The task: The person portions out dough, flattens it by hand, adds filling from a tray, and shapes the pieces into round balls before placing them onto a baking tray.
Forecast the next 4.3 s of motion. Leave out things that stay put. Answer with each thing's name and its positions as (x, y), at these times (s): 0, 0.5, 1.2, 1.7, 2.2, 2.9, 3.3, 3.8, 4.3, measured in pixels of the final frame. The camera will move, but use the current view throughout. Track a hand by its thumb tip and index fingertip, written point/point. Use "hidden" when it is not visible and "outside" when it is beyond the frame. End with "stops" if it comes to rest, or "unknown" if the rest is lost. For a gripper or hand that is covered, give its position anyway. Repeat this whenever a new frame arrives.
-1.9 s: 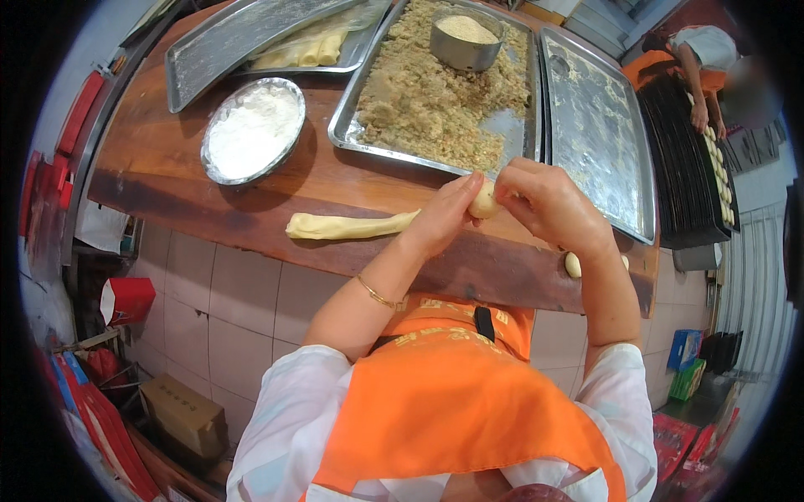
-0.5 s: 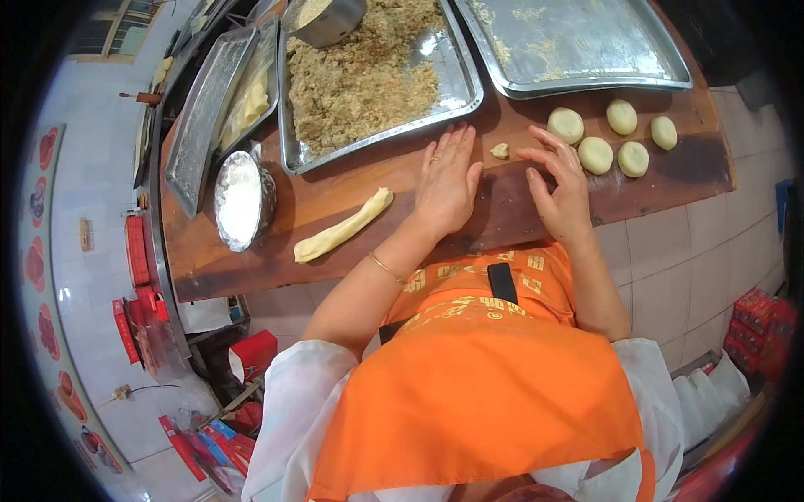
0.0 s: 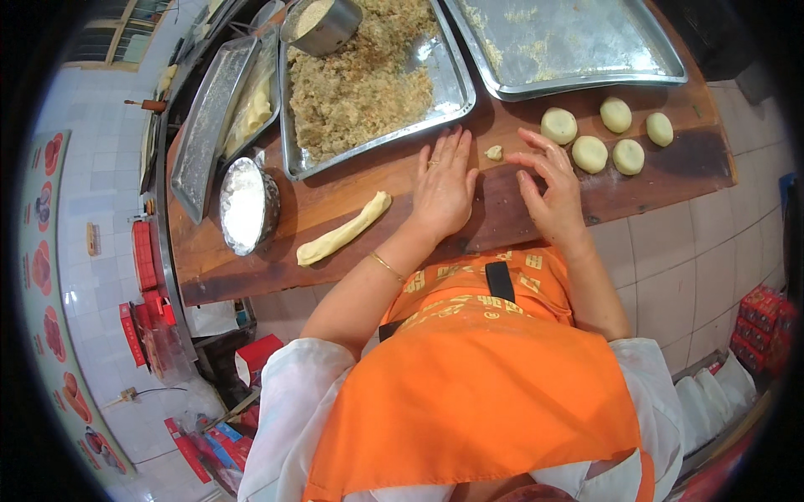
round filled dough ball: hidden (456, 208) (583, 160) (654, 166) stops
portion of yellow dough: hidden hidden hidden hidden hidden hidden (403, 207) (441, 210) (425, 212)
left hand: (472, 172)/(466, 134) (469, 218)/(454, 175) (433, 174)/(477, 167) (371, 207)/(359, 190) (372, 233)/(362, 220) (380, 226)/(378, 219) (380, 225)/(372, 196) (424, 201)/(425, 189) (405, 202)/(409, 182)
right hand: (525, 175)/(514, 158) (518, 193)/(506, 178) (570, 177)/(599, 139) (645, 173)/(659, 151) (381, 214)/(371, 197) (389, 224)/(389, 214) (404, 205)/(402, 204) (480, 161)/(478, 147) (426, 210)/(416, 201)

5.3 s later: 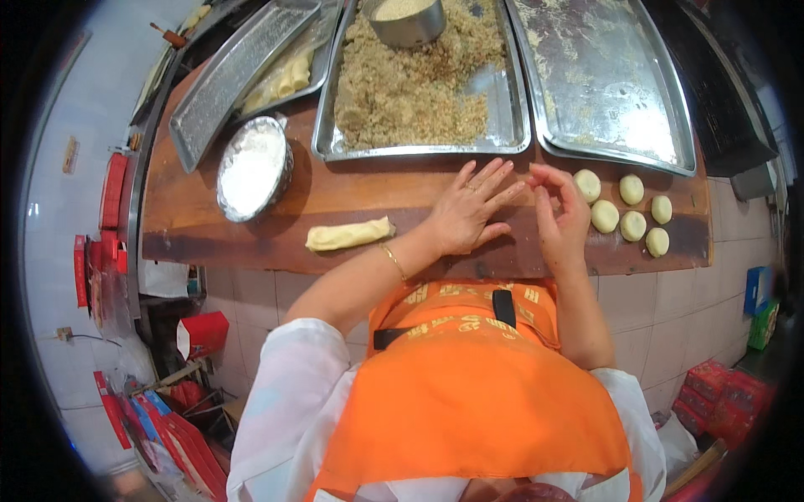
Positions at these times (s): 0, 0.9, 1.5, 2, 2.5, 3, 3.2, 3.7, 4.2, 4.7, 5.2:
portion of yellow dough: hidden (445, 205) (419, 187) (449, 222) (434, 189) (429, 134) (435, 125) (435, 110) (424, 97) (425, 92) (416, 116)
left hand: (506, 229)/(522, 185) (433, 202)/(448, 186) (419, 181)/(428, 168) (446, 222)/(441, 204) (425, 178)/(442, 167) (426, 118)/(435, 111) (433, 111)/(442, 105) (417, 90)/(436, 84) (419, 88)/(428, 81) (417, 90)/(427, 76) (400, 87)/(422, 90)
right hand: (540, 185)/(535, 166) (489, 135)/(490, 117) (438, 122)/(438, 91) (451, 87)/(466, 85) (448, 65)/(455, 91) (495, 46)/(473, 58) (483, 53)/(475, 72) (442, 101)/(426, 76) (429, 108)/(425, 89) (432, 102)/(429, 85) (422, 113)/(415, 100)

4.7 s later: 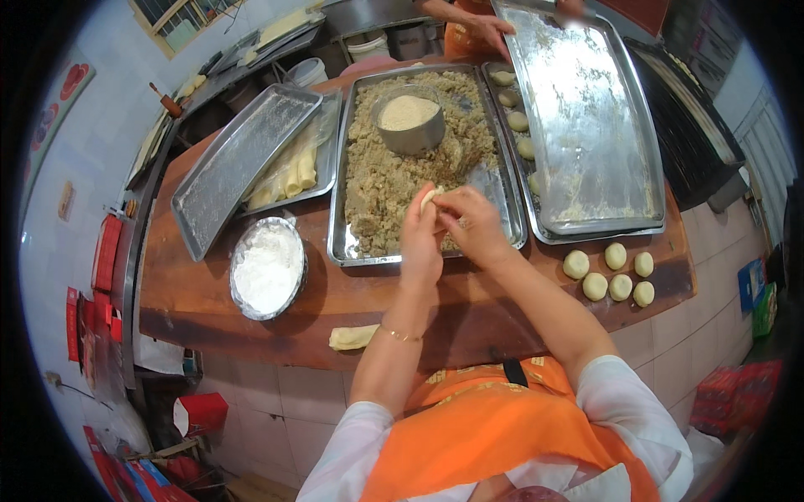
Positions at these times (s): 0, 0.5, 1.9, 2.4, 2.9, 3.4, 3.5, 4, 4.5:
portion of yellow dough: (435, 203) (428, 226) (436, 229) (435, 235) (444, 229) (455, 222) (458, 227) (465, 234) (468, 249)
left hand: (427, 201)/(433, 185) (410, 197)/(430, 199) (425, 207)/(435, 213) (416, 213)/(436, 213) (423, 222)/(454, 209) (432, 222)/(464, 209) (432, 222)/(465, 211) (435, 230)/(470, 223) (443, 237)/(473, 234)
right hand: (443, 214)/(440, 199) (436, 226)/(431, 215) (432, 229)/(423, 196) (428, 243)/(414, 200) (430, 245)/(424, 202) (439, 227)/(439, 178) (440, 223)/(437, 179) (452, 218)/(432, 215) (466, 225)/(432, 217)

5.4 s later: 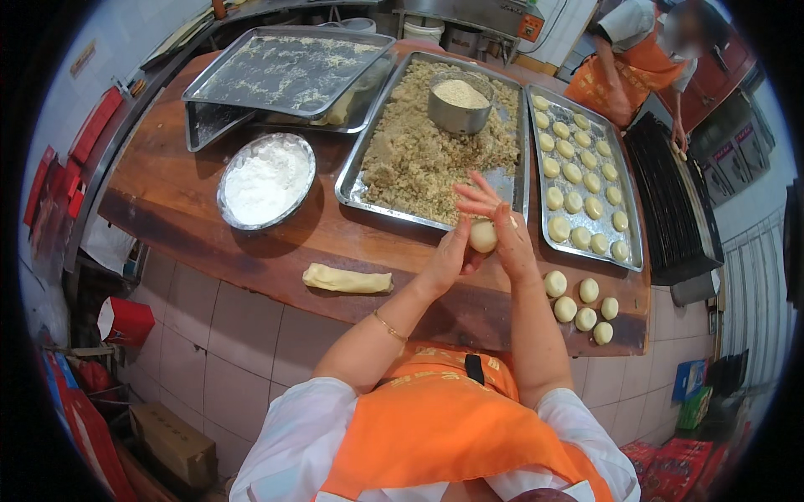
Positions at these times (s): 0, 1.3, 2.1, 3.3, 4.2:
portion of yellow dough: (482, 236) (461, 230) (459, 250) hidden (459, 304)
left hand: (471, 220)/(486, 231) (455, 214)/(472, 210) (456, 222)/(479, 235) (484, 271)/(478, 248) (466, 275)/(466, 244)
right hand: (505, 203)/(458, 200) (488, 227)/(492, 221) (488, 248)/(488, 241) (515, 291)/(521, 272) (523, 306)/(529, 292)

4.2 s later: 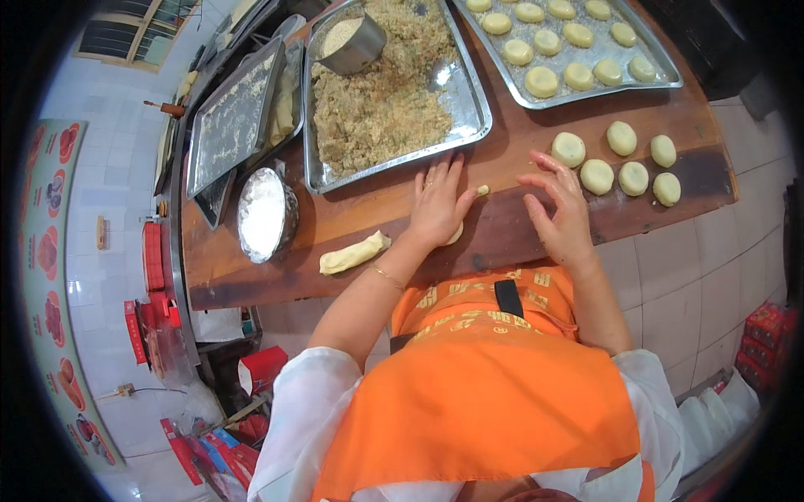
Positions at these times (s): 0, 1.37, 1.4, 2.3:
long dough log: (354, 254) (354, 254) (354, 254) (382, 253)
portion of yellow dough: (452, 232) (616, 208) (614, 206) (575, 228)
left hand: (470, 190)/(455, 157) (410, 217)/(430, 209) (400, 220)/(417, 210) (382, 269)/(373, 248)
right hand: (531, 200)/(527, 181) (610, 224)/(627, 198) (611, 223)/(626, 199) (418, 249)/(399, 224)

